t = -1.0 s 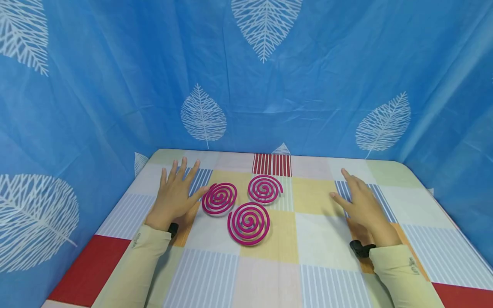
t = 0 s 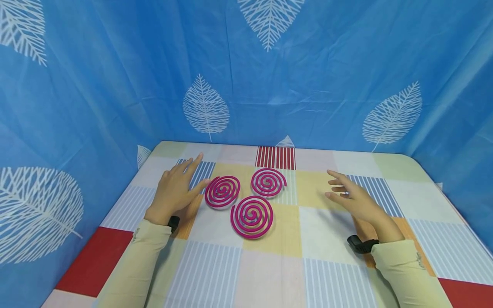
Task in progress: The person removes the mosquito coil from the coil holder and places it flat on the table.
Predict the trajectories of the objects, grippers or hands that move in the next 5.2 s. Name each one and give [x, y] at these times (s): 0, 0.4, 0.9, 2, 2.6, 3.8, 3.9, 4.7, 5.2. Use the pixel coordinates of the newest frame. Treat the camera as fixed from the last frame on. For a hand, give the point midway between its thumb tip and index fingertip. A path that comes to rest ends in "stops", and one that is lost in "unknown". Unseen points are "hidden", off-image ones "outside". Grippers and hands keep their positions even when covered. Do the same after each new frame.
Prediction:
left hand: [205, 168] [208, 171] [212, 179] [225, 198] [230, 208] [234, 217] stops
right hand: [329, 181] [319, 189] [311, 194] [298, 200] [291, 200] [278, 204] [276, 205] [270, 208] [270, 209]

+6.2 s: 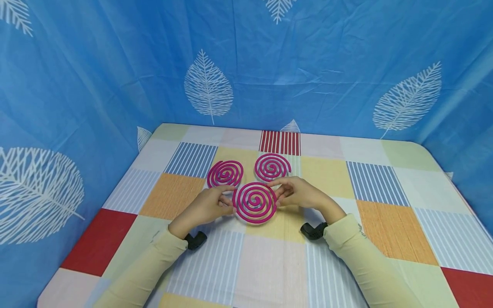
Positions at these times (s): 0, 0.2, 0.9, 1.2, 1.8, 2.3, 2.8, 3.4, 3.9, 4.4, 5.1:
pink spiral mosquito coil: [256, 203] [255, 202] [255, 200] [256, 199] [259, 193] [263, 189] [267, 184] [272, 178] [275, 175] [281, 170] [291, 167]
left hand: [236, 200] [236, 199] [235, 196] [235, 196] [239, 189] [243, 182] [246, 177] [251, 172] [256, 171] [262, 166] [270, 162]
right hand: [274, 196] [275, 196] [275, 195] [275, 193] [278, 188] [283, 183] [288, 179] [293, 174] [296, 172] [304, 168] [312, 165]

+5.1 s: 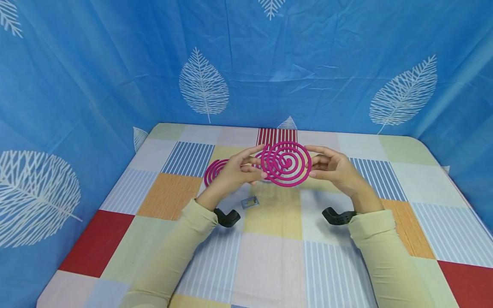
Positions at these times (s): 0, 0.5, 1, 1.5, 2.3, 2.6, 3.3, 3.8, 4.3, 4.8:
pink spiral mosquito coil: [287, 164] [294, 161] [303, 161] [310, 161] [323, 162] [327, 163] [329, 166] [328, 170] [326, 172] [325, 174]
left hand: [266, 159] [274, 156] [283, 156] [291, 156] [304, 159] [308, 160] [311, 163] [312, 166] [311, 170] [310, 172]
right hand: [309, 161] [317, 159] [325, 159] [331, 159] [344, 161] [348, 162] [348, 165] [348, 169] [346, 171] [345, 173]

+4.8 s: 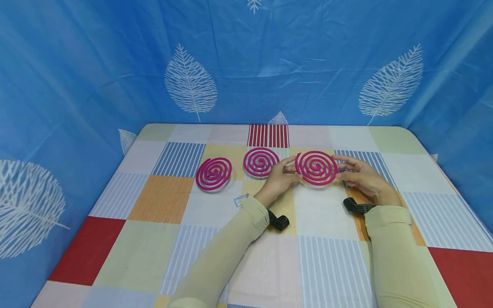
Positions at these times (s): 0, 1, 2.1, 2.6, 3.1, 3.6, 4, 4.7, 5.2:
left hand: [302, 167] [299, 172] [300, 172] [303, 172] [305, 170] [306, 166] [306, 163] [307, 156] [304, 151]
right hand: [337, 166] [334, 170] [335, 170] [335, 167] [335, 164] [333, 161] [334, 158] [336, 147] [333, 145]

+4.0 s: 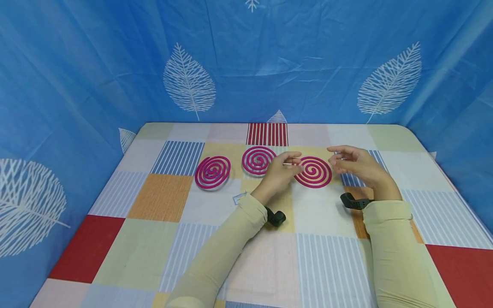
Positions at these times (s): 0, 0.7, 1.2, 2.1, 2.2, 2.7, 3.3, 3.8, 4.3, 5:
left hand: [304, 162] [304, 155] [302, 150] [297, 149] [294, 149] [286, 153] [271, 156] [256, 160] [243, 163] [222, 159]
right hand: [331, 156] [333, 146] [330, 144] [322, 148] [319, 149] [310, 154] [294, 163] [284, 169] [274, 172] [264, 174]

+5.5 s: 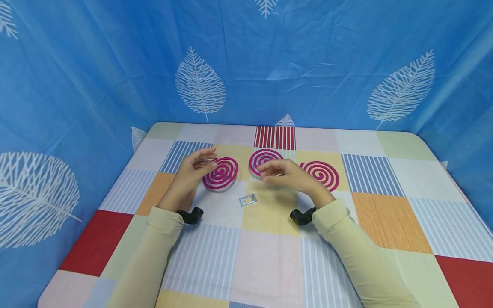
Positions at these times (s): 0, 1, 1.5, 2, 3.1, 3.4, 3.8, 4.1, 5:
pink spiral mosquito coil: [220, 173] [220, 173] [220, 173] [220, 173] [219, 174] [219, 173] [218, 171] [218, 170] [219, 160]
left hand: [216, 157] [207, 162] [207, 168] [205, 172] [206, 177] [205, 175] [204, 174] [204, 173] [205, 161]
right hand: [263, 176] [250, 172] [244, 169] [241, 166] [236, 167] [236, 167] [236, 166] [236, 165] [240, 155]

